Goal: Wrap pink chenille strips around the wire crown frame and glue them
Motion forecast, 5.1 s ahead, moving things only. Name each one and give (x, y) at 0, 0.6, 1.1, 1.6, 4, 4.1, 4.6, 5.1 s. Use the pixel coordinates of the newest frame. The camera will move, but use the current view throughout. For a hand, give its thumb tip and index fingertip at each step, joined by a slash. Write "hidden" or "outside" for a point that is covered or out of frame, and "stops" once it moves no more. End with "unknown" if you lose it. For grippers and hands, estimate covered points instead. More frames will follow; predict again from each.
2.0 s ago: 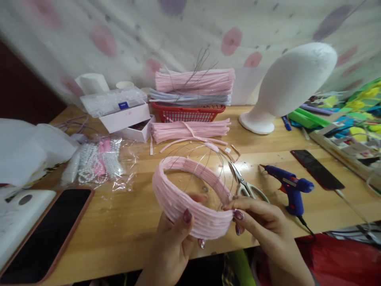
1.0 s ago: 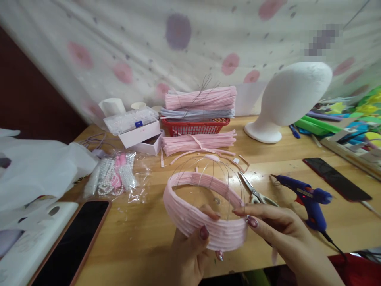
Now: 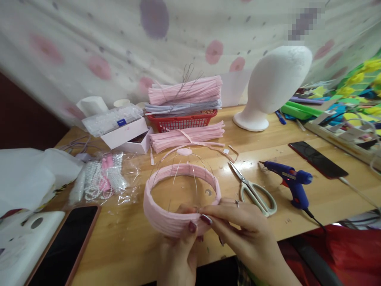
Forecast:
pink chenille-wrapped wire crown frame: (182, 197) (185, 198) (184, 193) (188, 190) (186, 190) (185, 192) (183, 194) (176, 187)
blue hot glue gun: (291, 179) (291, 179) hidden hidden (309, 188) stops
left hand: (194, 221)/(189, 205) (198, 217)/(196, 220) (199, 212)/(190, 219) (209, 210)/(204, 221) (193, 204)/(187, 207) (188, 205)/(183, 207) (174, 207)/(171, 206) (185, 207)/(180, 200)
right hand: (206, 218)/(196, 215) (226, 226)/(222, 227) unknown

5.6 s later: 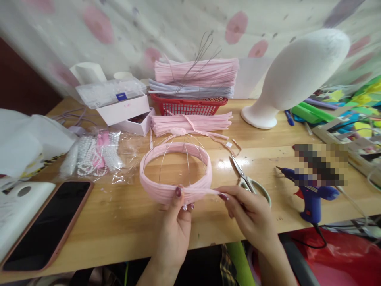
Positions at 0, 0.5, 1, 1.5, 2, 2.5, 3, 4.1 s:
pink chenille-wrapped wire crown frame: (176, 172) (173, 168) (178, 178) (184, 187) (184, 179) (183, 183) (189, 181) (184, 175)
left hand: (184, 188)/(175, 182) (175, 181)/(167, 178) (183, 189)/(178, 187) (194, 197)/(185, 191) (188, 194)/(181, 194) (190, 196)/(180, 192) (207, 198)/(193, 188) (185, 193)/(183, 190)

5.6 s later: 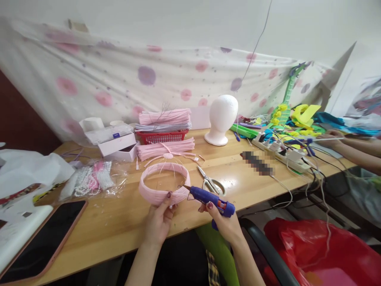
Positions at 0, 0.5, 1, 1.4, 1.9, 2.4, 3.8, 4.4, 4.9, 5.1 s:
pink chenille-wrapped wire crown frame: (165, 183) (166, 182) (166, 182) (166, 183) (165, 181) (166, 182) (167, 183) (169, 176) (168, 171) (165, 170)
blue hot glue gun: (212, 201) (207, 205) (207, 203) (207, 204) (223, 189) (240, 170) stops
left hand: (173, 195)/(166, 191) (177, 195)/(170, 191) (178, 195)/(171, 192) (177, 194)/(171, 191) (176, 195)/(169, 193) (176, 195)/(169, 192) (164, 190)/(159, 190) (164, 178)/(159, 178) (158, 173)/(159, 170) (156, 174)/(156, 170)
right hand: (204, 200)/(200, 210) (199, 205)/(195, 206) (198, 205)/(194, 207) (197, 204)/(193, 206) (213, 184)/(211, 194) (239, 171)/(247, 173) (185, 187)/(193, 190) (186, 176)/(195, 179) (182, 169)/(191, 173) (181, 168)/(189, 172)

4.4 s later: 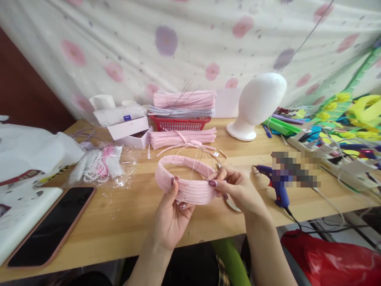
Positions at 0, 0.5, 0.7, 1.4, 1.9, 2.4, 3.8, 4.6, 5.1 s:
pink chenille-wrapped wire crown frame: (186, 178) (185, 170) (181, 169) (181, 165) (180, 164) (180, 164) hidden (185, 169) (187, 171)
white-handled scissors: (229, 199) (229, 199) (229, 199) (229, 199) (229, 199) (229, 199) (247, 191) (219, 212) (217, 199)
left hand: (179, 178)/(174, 178) (172, 171)/(174, 168) (170, 171)/(171, 167) (172, 168)/(172, 167) (172, 174)/(169, 167) (169, 174)/(168, 165) unknown
right hand: (210, 184)/(219, 188) (205, 173)/(215, 178) (203, 171)/(213, 177) (202, 171)/(208, 177) (200, 171)/(205, 177) (200, 171)/(204, 178) (243, 197)/(242, 203) (210, 217)/(214, 222) (203, 221)/(210, 208)

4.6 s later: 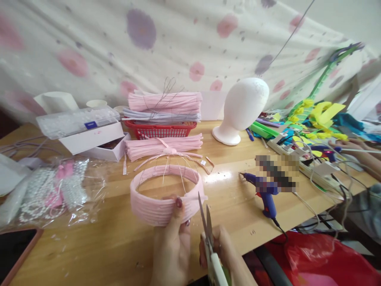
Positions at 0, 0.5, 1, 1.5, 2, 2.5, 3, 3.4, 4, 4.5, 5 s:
white-handled scissors: (210, 245) (207, 233) (206, 227) (217, 220) (221, 195) (203, 229) (201, 226) (202, 227) (240, 205) (216, 194) (216, 194)
left hand: (186, 198)/(176, 193) (201, 209)/(193, 222) (198, 204)/(193, 219) (183, 199)/(181, 202) (181, 203)/(168, 196) (187, 205)/(185, 208) (193, 209)/(187, 214) (195, 210)/(189, 215) (182, 206)/(177, 210) (187, 205)/(182, 203) (197, 208)/(194, 202)
right hand: (200, 257)/(204, 255) (191, 279)/(199, 241) (193, 272)/(201, 240) (204, 220)/(215, 229) (221, 205)/(225, 200) (181, 264)/(204, 227) (184, 259)/(201, 222) (194, 248)/(199, 228) (221, 206)/(235, 201) (217, 210)/(213, 205) (196, 208)/(185, 206)

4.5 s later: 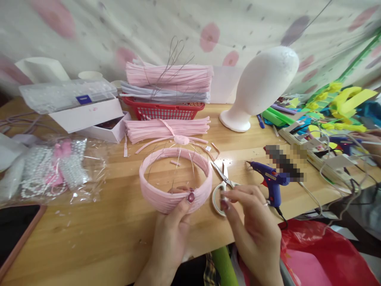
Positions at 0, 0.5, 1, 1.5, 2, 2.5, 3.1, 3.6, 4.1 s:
left hand: (192, 193)/(186, 190) (203, 197)/(200, 190) (202, 196)/(200, 183) (166, 188)/(173, 177) (159, 182)/(165, 180) (178, 208)/(180, 196) (180, 200)/(174, 199) (180, 202)/(170, 191) (176, 201)/(167, 189)
right hand: (224, 199)/(220, 194) (201, 197)/(190, 194) (217, 193)/(186, 192) (214, 193)/(189, 192) (217, 202)/(192, 202) (209, 202)/(185, 199) (220, 208)/(204, 201) (267, 183)/(285, 178) (267, 185)/(297, 180)

